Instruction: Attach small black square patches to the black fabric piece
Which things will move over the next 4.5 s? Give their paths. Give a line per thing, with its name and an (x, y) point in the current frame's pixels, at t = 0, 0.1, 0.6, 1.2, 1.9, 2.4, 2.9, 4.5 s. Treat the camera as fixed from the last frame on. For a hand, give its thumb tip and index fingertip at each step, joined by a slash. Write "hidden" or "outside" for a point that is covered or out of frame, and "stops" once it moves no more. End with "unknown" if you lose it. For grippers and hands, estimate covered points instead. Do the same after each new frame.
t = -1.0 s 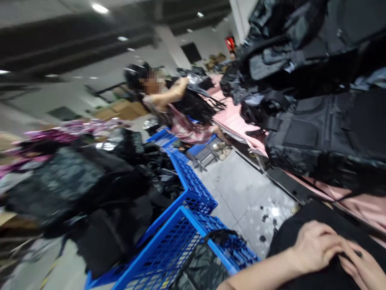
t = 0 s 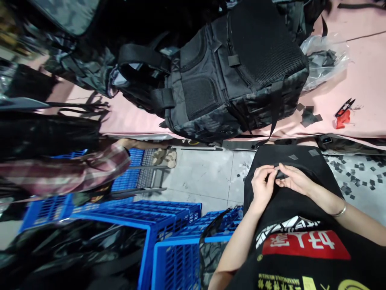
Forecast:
small black square patch: (280, 173) (277, 173) (284, 168) (282, 169) (278, 171) (275, 173) (275, 175) (318, 161)
left hand: (275, 174)/(275, 172) (269, 171)/(270, 172) (227, 189)/(223, 184) (277, 171)/(280, 168) (279, 175)/(279, 172) (280, 174)/(270, 182) (273, 170)/(274, 178) (309, 138)/(311, 145)
right hand: (280, 166)/(274, 171) (279, 167)/(274, 171) (280, 168)/(275, 170) (277, 174)/(278, 176) (282, 177)/(273, 164) (281, 183)/(271, 167) (281, 170)/(275, 170) (319, 162)/(321, 149)

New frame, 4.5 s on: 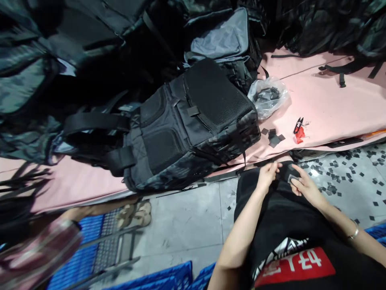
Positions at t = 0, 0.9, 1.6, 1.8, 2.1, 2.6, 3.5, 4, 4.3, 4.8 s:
small black square patch: (291, 178) (275, 194) (283, 205) (286, 210) (285, 209) (286, 211) (283, 216) (286, 217) (289, 228) (277, 209)
left hand: (277, 160)/(282, 164) (280, 197)/(273, 204) (288, 210)/(273, 211) (291, 215)/(276, 216) (289, 212)/(276, 217) (284, 210)/(282, 218) (278, 216)/(279, 225) (284, 221)/(286, 223) (289, 235)/(287, 241) (271, 215)/(273, 219)
right hand: (291, 179)/(291, 166) (278, 203)/(269, 188) (283, 204)/(282, 204) (285, 210)/(285, 212) (288, 210)/(289, 216) (290, 208)/(293, 214) (289, 214)/(292, 221) (291, 221)/(297, 226) (292, 236)/(303, 243) (285, 211)/(288, 220)

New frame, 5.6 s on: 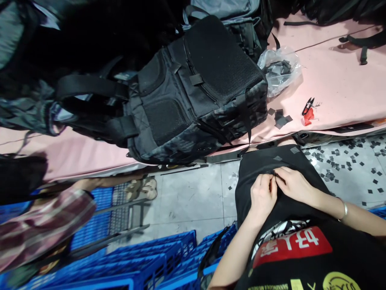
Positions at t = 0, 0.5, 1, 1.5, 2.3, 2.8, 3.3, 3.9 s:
small black square patch: (274, 174) (273, 175) (277, 181) (271, 180) (277, 164) (268, 175) (259, 199) hidden
left hand: (273, 181)/(275, 182) (268, 179)/(269, 182) (272, 190)/(275, 188) (263, 181)/(265, 186) (215, 210)/(212, 208) (267, 177)/(264, 182) (249, 187)/(256, 194) (237, 171)/(243, 172)
right hand: (279, 178)/(273, 175) (277, 173)/(276, 178) (283, 186)/(280, 189) (274, 176)/(274, 185) (274, 168)/(271, 166) (270, 174)/(270, 177) (299, 142)/(300, 148) (283, 132)/(274, 130)

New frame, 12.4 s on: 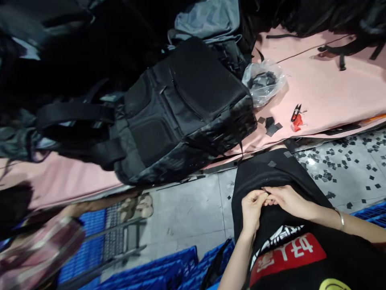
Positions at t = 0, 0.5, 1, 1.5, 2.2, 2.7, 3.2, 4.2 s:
left hand: (267, 193)/(266, 196) (266, 195)/(268, 195) (266, 197)/(266, 199) (266, 201)/(268, 203) (262, 192)/(259, 192) (257, 188)/(259, 195) (228, 176)/(232, 186) (221, 189)/(225, 186)
right hand: (270, 196)/(260, 194) (270, 196)/(259, 192) (271, 198)/(260, 190) (271, 197)/(268, 200) (268, 189)/(269, 191) (266, 184)/(270, 187) (289, 186)/(289, 197) (271, 127)/(274, 131)

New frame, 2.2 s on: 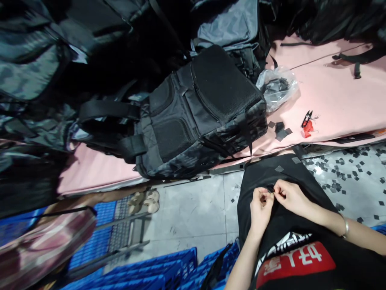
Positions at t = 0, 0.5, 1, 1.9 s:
left hand: (271, 195)/(268, 194) (267, 190)/(268, 198) (238, 176)/(241, 186) (231, 188)/(234, 186)
right hand: (277, 193)/(278, 194) (276, 187)/(279, 191) (301, 190)/(301, 201) (283, 131)/(285, 135)

